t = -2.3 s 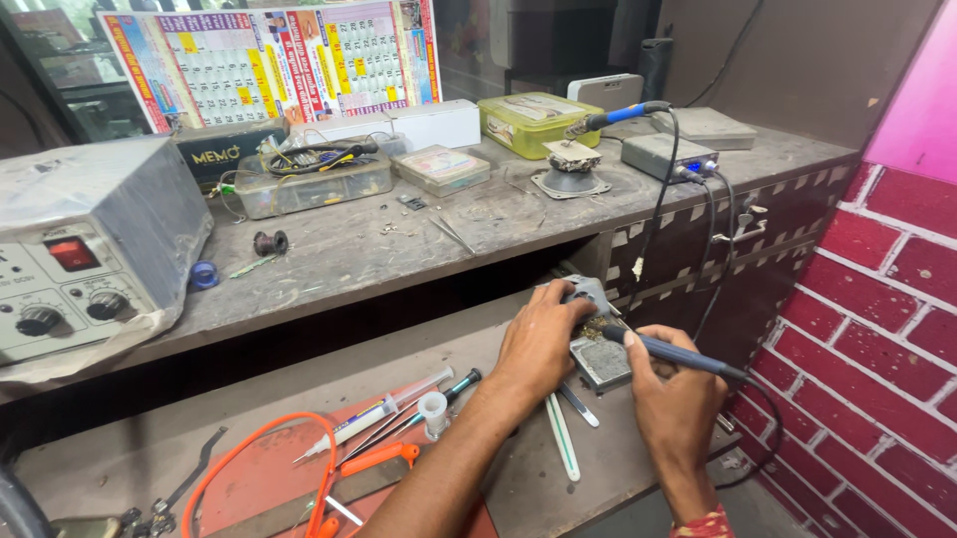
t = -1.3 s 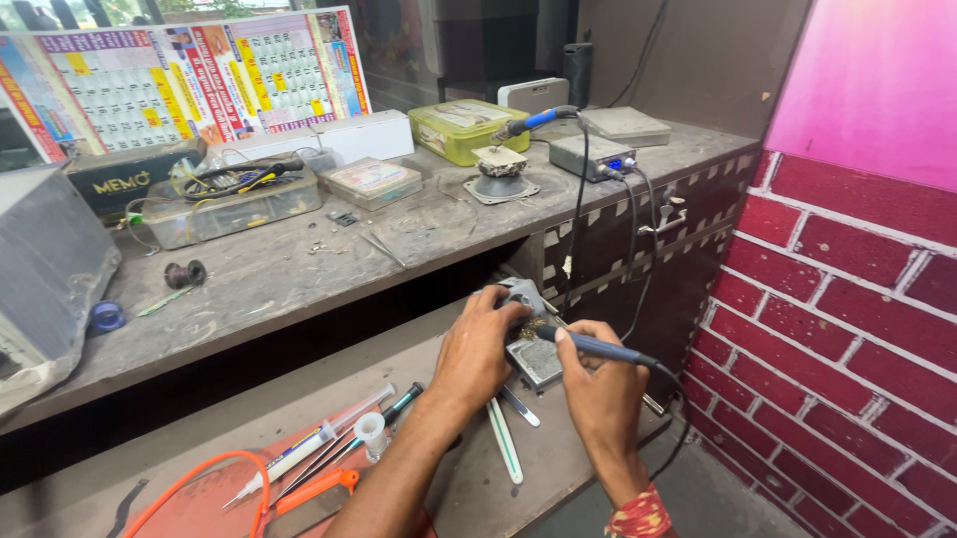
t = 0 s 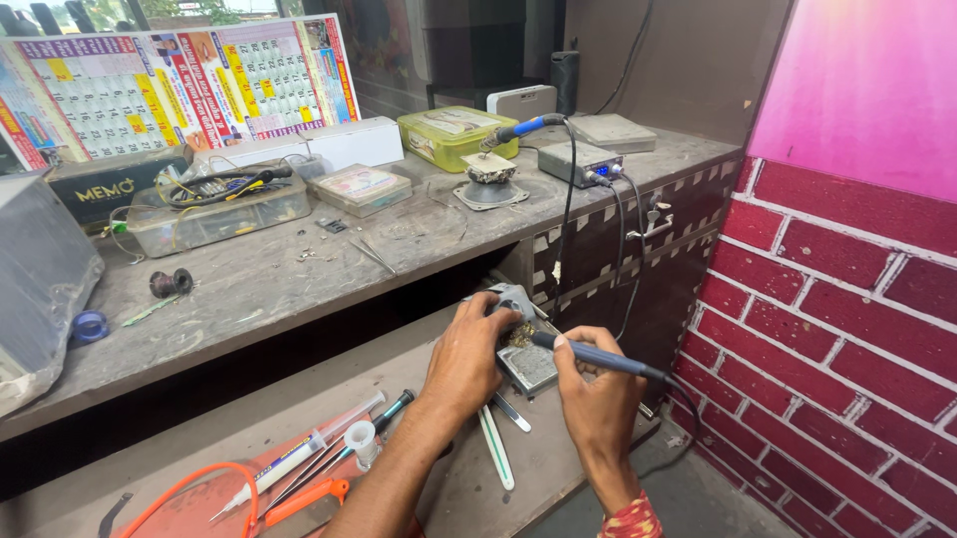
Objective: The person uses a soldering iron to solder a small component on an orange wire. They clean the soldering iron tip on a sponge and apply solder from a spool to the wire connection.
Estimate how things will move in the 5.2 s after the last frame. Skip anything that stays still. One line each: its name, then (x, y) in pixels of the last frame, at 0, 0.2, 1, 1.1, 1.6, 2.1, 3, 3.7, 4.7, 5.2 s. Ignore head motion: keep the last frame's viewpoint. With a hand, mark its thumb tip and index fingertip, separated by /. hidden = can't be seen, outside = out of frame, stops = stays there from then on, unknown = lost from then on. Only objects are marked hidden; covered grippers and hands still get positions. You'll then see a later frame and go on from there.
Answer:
grey-blue soldering iron: (592, 354) (587, 356) (582, 356) (586, 354) (588, 354) (590, 355) (608, 359) (601, 356) (561, 370) (537, 390)
white solder spool: (362, 442) (362, 442) (362, 442) (362, 442) (362, 442) (362, 442) (362, 442) (362, 442) (370, 432) (374, 426)
white and green toothbrush: (492, 441) (492, 441) (492, 441) (492, 441) (492, 441) (492, 441) (492, 441) (498, 394) (468, 400) (468, 400)
left hand: (492, 367)/(518, 317) (492, 369)/(517, 318) (490, 373)/(516, 318) (488, 370)/(515, 316) (487, 375)/(516, 316) (486, 375)/(517, 317) (484, 378)/(514, 311) (499, 399)/(483, 366) (415, 417)/(412, 393) (399, 437)/(389, 395)
right hand: (561, 339)/(563, 342) (554, 339)/(558, 344) (549, 338)/(551, 346) (556, 336)/(558, 343) (560, 337)/(561, 342) (562, 338)/(563, 344) (582, 342)/(578, 345) (572, 337)/(569, 343) (524, 353)/(522, 358) (505, 379)/(502, 387)

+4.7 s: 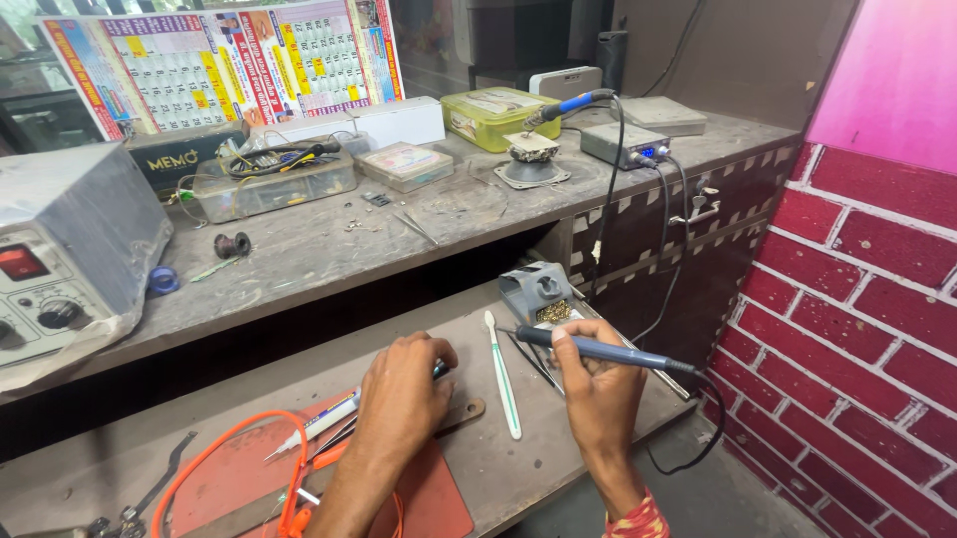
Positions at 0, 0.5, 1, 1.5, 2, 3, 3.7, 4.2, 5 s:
grey-blue soldering iron: (595, 348) (570, 367) (562, 369) (566, 370) (560, 374) stops
left hand: (450, 386)/(447, 364) (433, 403)/(426, 363) (422, 403)/(414, 371) (420, 402)/(401, 371) (423, 408)/(403, 378) (425, 405)/(405, 378) (424, 406)/(406, 378) (423, 406)/(405, 378) (416, 409)/(420, 363)
right hand: (559, 330)/(556, 335) (538, 354)/(535, 362) (533, 362)/(528, 370) (539, 362)/(535, 376) (532, 367)/(529, 380) stops

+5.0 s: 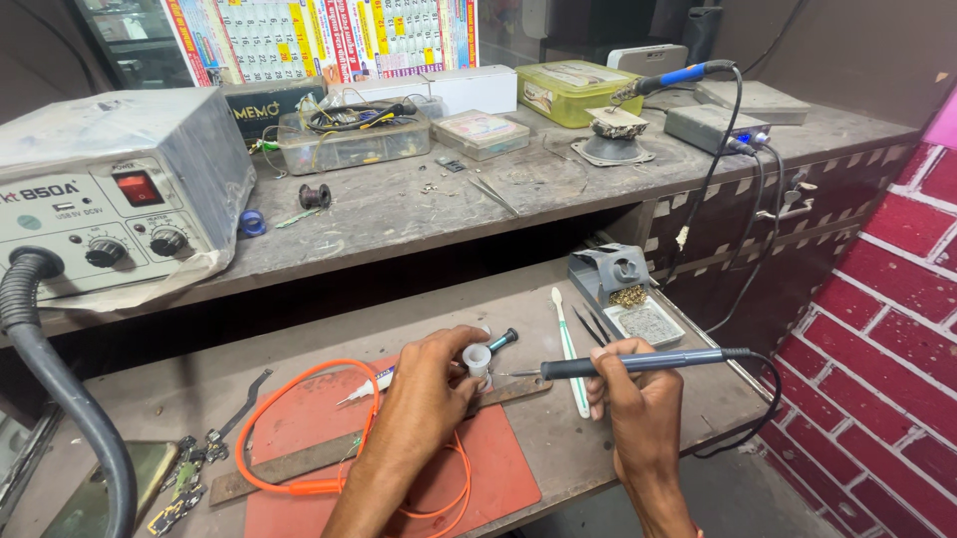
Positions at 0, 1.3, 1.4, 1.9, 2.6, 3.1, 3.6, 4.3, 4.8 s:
grey-blue soldering iron: (628, 363) (555, 388) (556, 389) (557, 389) (557, 390) (483, 383) (440, 398) (426, 408) (432, 404)
orange neckband earphone wire: (369, 414) (373, 436) (374, 436) (374, 437) (381, 433) (373, 434) (359, 438) stops
left hand: (478, 379)/(485, 334) (356, 416)/(359, 403) (359, 412)/(361, 409) (377, 408)/(369, 405) (360, 430)/(367, 404) (351, 429)/(357, 399) (349, 410)/(343, 394) (354, 408)/(340, 387) (358, 412)/(339, 386)
right hand: (597, 353)/(594, 364) (522, 378)/(520, 386) (522, 377)/(520, 387) (523, 380)/(520, 386) (522, 375)/(513, 363) (447, 378)/(430, 357) (401, 417)/(403, 382) (376, 422)/(383, 393) (382, 415)/(389, 389)

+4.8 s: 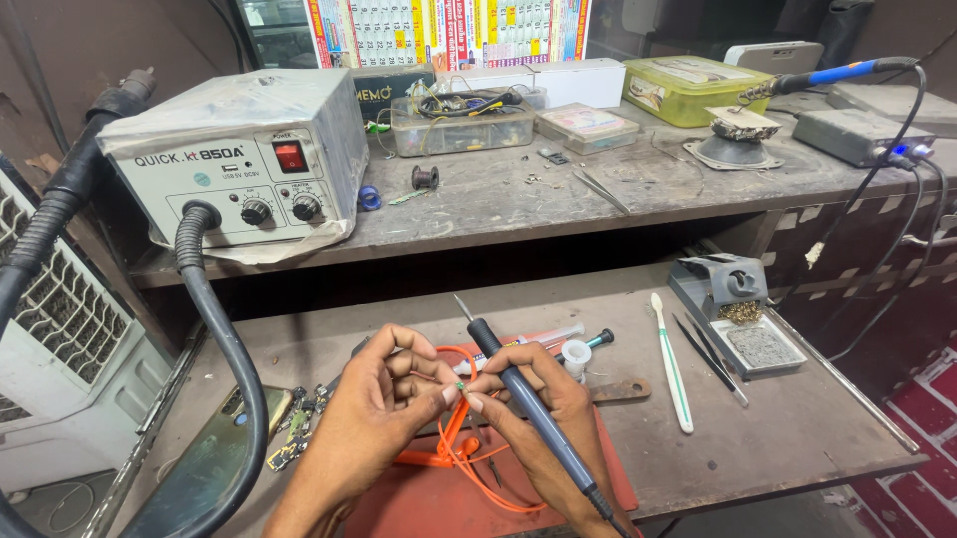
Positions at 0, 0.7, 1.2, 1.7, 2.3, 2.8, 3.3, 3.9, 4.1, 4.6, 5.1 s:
grey-blue soldering iron: (523, 395) (527, 396) (532, 396) (527, 398) (530, 397) (523, 400) (522, 401) (526, 401) (537, 404) (544, 408) (562, 414)
left hand: (451, 390)/(435, 363) (449, 383)/(419, 354) (448, 383)/(418, 362) (455, 387)/(447, 374) (453, 400)/(452, 370) (452, 400)/(454, 374) (461, 415)/(458, 387) (451, 407)/(456, 383) (460, 413)/(462, 391) (474, 415)/(469, 396) (495, 423)/(495, 396)
right hand: (473, 397)/(482, 373) (475, 396)/(484, 369) (479, 393)/(490, 367) (473, 393)/(489, 369) (478, 394)/(493, 366) (471, 397)/(486, 370) (472, 399)/(485, 370) (481, 399)/(494, 369) (490, 403)/(503, 372) (495, 404)/(510, 377) (514, 413)/(529, 390)

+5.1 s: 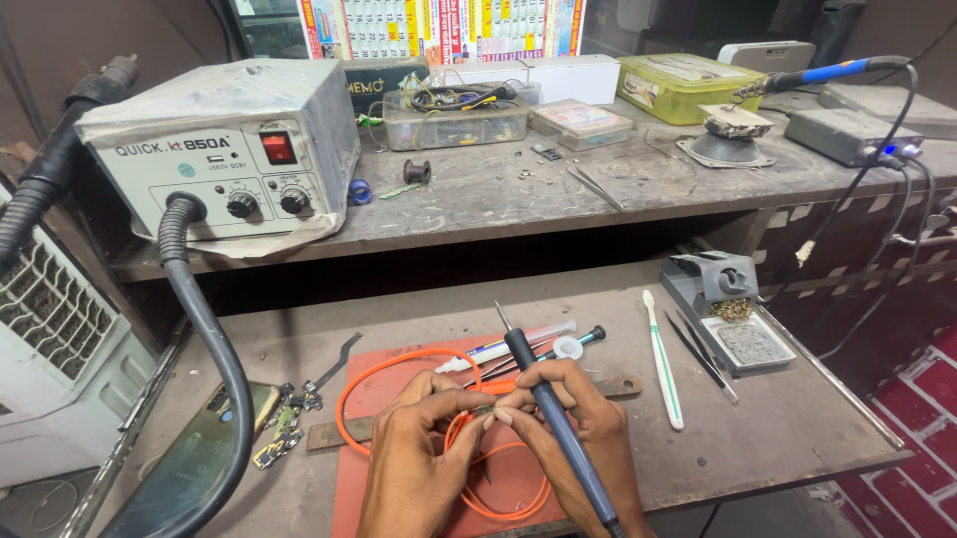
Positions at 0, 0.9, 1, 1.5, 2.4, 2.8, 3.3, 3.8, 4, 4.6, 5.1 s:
grey-blue soldering iron: (553, 411) (574, 408) (576, 408) (621, 418) (748, 428) (731, 421) (710, 423) (710, 416) (715, 418) (702, 439) (694, 442)
orange neckband earphone wire: (456, 426) (478, 429) (479, 428) (497, 430) (437, 390) stops
left hand: (486, 420)/(487, 393) (499, 419)/(505, 402) (499, 420)/(508, 403) (518, 429)/(523, 407) (541, 425)/(545, 418) (522, 438)/(545, 412) (520, 436)/(543, 409) (522, 442)/(542, 416) stops
right hand: (506, 410)/(521, 387) (526, 406)/(541, 380) (525, 404)/(540, 380) (575, 397)/(576, 382) (694, 400)/(680, 393) (678, 403)/(667, 412) (644, 404)/(643, 419) (649, 400)/(651, 412) (649, 403)/(653, 412) (642, 428)/(647, 425) (633, 435)/(642, 431)

